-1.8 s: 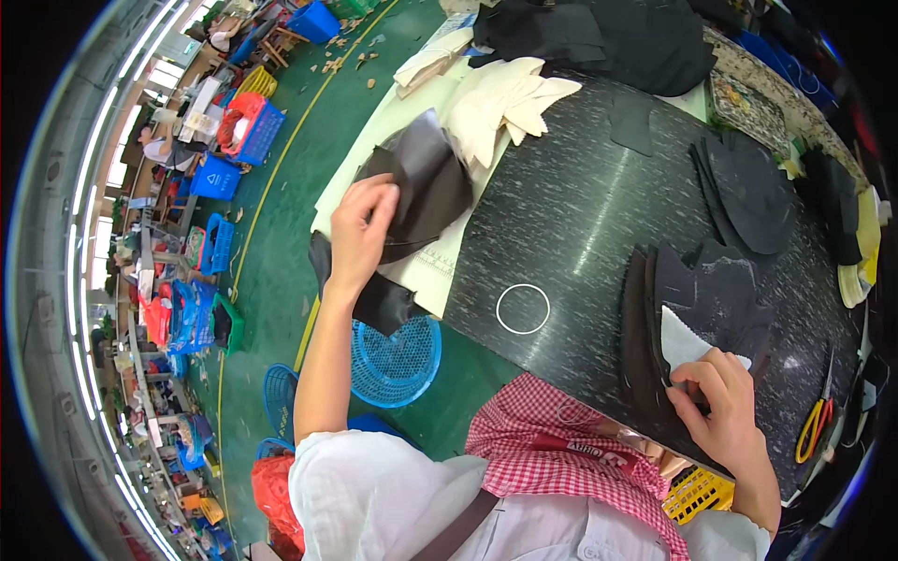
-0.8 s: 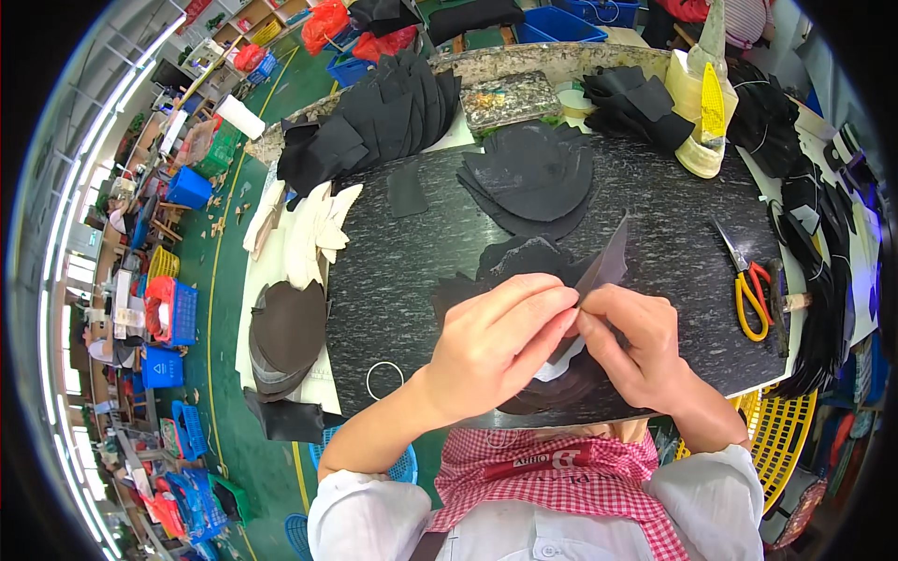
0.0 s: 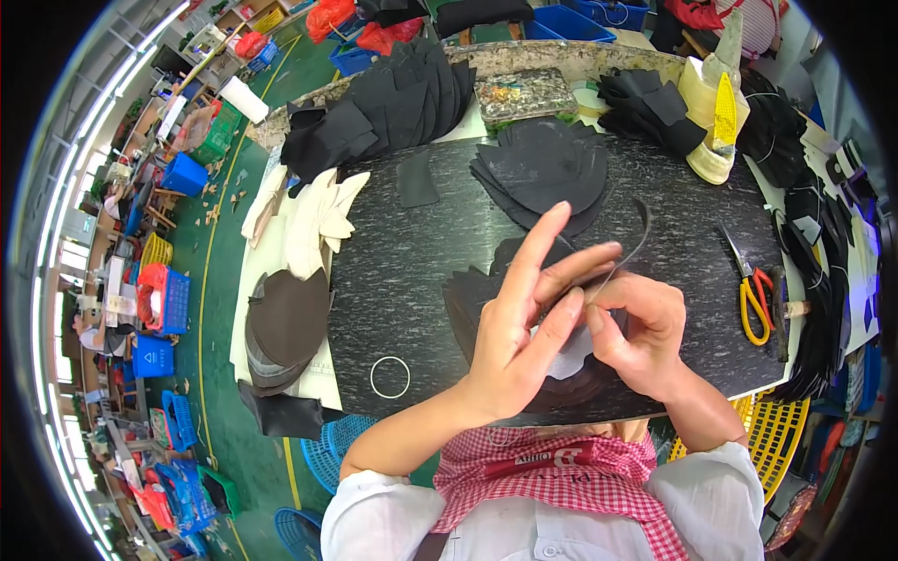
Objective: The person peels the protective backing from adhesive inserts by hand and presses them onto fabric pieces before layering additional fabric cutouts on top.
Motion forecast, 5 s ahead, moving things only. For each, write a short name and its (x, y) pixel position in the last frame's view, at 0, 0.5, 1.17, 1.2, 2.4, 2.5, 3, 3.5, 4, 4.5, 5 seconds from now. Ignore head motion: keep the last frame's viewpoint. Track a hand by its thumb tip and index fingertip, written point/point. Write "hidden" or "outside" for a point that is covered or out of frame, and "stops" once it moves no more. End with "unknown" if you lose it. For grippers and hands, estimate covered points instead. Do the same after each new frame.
brown fabric cutout: (627, 252) (577, 335) (538, 296) (534, 301) (553, 343) (552, 341) (553, 325) (541, 339) (557, 331) (545, 329) (544, 323)
clear plastic backing film: hidden (568, 310) (669, 268) (665, 280) hidden hidden hidden hidden hidden hidden hidden
left hand: (569, 293)/(557, 210) (573, 275)/(583, 231) (467, 283)/(480, 246) (462, 274)/(471, 236) (512, 311)/(515, 275) (516, 309)/(517, 271) (512, 306)/(518, 262) (474, 305)/(485, 255) (477, 359)/(528, 313) (500, 374)/(514, 359) (495, 391)/(506, 376)
right hand: (585, 314)/(580, 306) (588, 294)/(601, 309) (684, 241)/(676, 241) (693, 260)/(685, 256) (604, 294)/(601, 250) (603, 292)/(600, 247) (563, 331)/(554, 308) (554, 348)/(524, 304) (584, 389)/(574, 362) (584, 387)/(588, 379) (561, 426)/(524, 352)

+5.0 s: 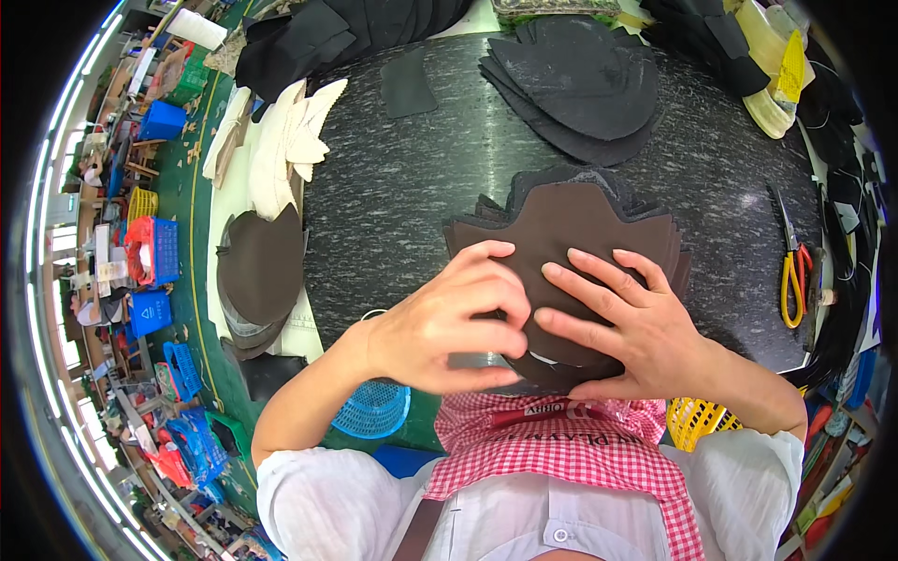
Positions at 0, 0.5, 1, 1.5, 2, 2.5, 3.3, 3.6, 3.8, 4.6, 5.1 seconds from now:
brown fabric cutout: (561, 259) (593, 264) (593, 264) hidden hidden hidden hidden hidden hidden hidden hidden
black fabric cutout: (578, 79) (587, 72) (596, 137) (567, 245) (572, 226) stops
white serrated adhesive insert: hidden hidden hidden (281, 169) (352, 157) (493, 303) (584, 314) (584, 308) (577, 310) (560, 296) (596, 340)
tan backing paper: hidden hidden hidden hidden hidden (555, 297) (637, 399) stops
brown fabric cutout: (265, 264) (265, 264) (265, 264) (265, 264) (265, 264) (265, 264) (265, 264) (265, 264) (265, 264) (278, 248) (560, 215)
left hand: (506, 361)/(522, 345) (553, 296)/(578, 227) (514, 126)/(528, 98) (285, 153)/(262, 149) (318, 106)/(330, 85) (479, 310)/(488, 295) (550, 313)/(546, 256) (552, 306)/(561, 259) (548, 302)/(563, 261) (294, 279)/(283, 277) (521, 327)/(557, 298)
right hand: (580, 397)/(544, 311) (617, 130)/(596, 94) (674, 240)/(663, 206) (600, 328)/(592, 309) (463, 182)/(457, 199) (555, 339)/(576, 336) (642, 293)/(657, 284) (634, 282)/(667, 276) (604, 325)/(632, 317) (586, 337)/(563, 319) (582, 358)/(588, 336)

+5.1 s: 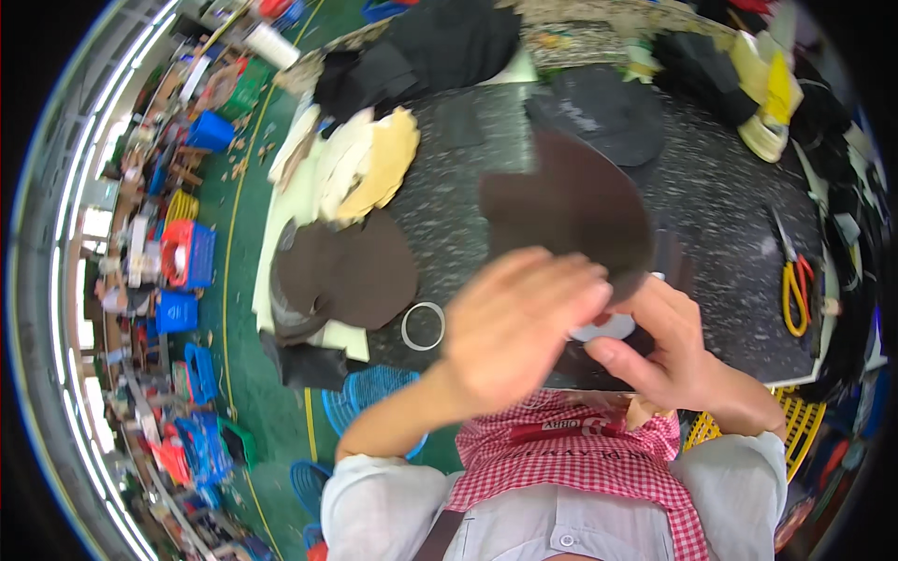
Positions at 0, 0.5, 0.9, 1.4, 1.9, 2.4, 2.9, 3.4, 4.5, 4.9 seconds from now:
brown fabric cutout: (575, 217) (641, 251) (647, 250) (632, 255) (660, 224) (652, 234) (632, 244) (626, 197) (607, 326) (596, 273)
clear plastic backing film: hidden hidden hidden hidden hidden (621, 317) (603, 316) hidden hidden hidden
left hand: (547, 301)/(573, 271) (615, 303)/(633, 287) (610, 300)/(629, 285) (609, 306)/(612, 286) (614, 279)/(621, 193) (633, 250)/(644, 219) (596, 291)/(619, 255) (639, 264)/(645, 237) (543, 363)/(559, 300) (552, 257)/(554, 222)
right hand: (595, 333)/(599, 311) (630, 319)/(637, 314) (637, 313)/(636, 318) (639, 315)/(638, 317) (637, 284)/(645, 300) (626, 299)/(649, 316) (670, 276)/(671, 257) (670, 261)/(646, 238) (667, 336)/(617, 299) (655, 260)/(653, 223)

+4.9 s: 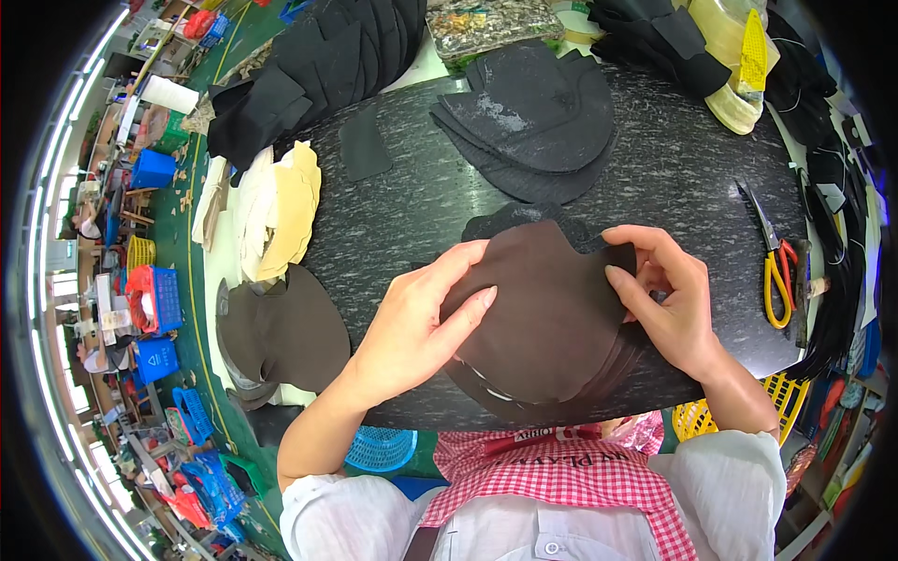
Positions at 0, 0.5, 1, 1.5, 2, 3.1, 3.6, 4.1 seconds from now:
brown fabric cutout: (540, 309) (546, 304) (520, 311) (534, 310) (530, 296) (537, 311) (532, 308) (562, 320)
left hand: (486, 296)/(485, 250) (489, 299)/(486, 256) (448, 293)/(454, 245) (441, 341)/(499, 307) (497, 388)/(512, 337) (499, 394)/(523, 371) (503, 390)/(518, 378) (496, 312)/(508, 292)
right hand: (613, 276)/(608, 234) (628, 230)/(622, 195) (536, 349)/(528, 334) (586, 396)/(571, 372) (598, 372)/(598, 359) (598, 391)/(585, 368) (587, 400)/(558, 371) (572, 184)/(561, 155)

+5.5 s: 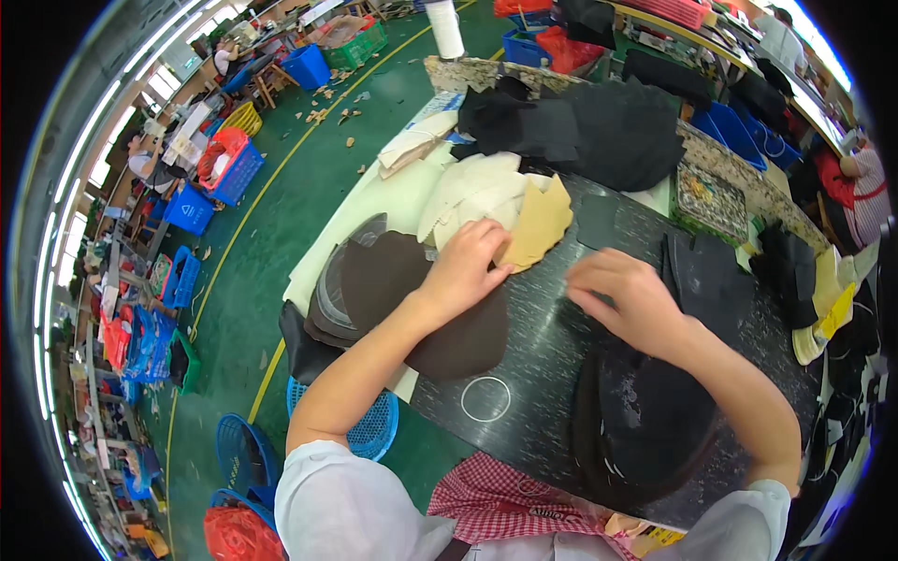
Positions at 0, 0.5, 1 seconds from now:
yellow-backed adhesive insert: (537, 224) (525, 221) (568, 159)
left hand: (505, 264)/(502, 243) (489, 266)/(492, 222) (507, 292)/(512, 269)
right hand: (571, 299)/(573, 292) (521, 260)/(530, 253) (593, 166)/(588, 170)

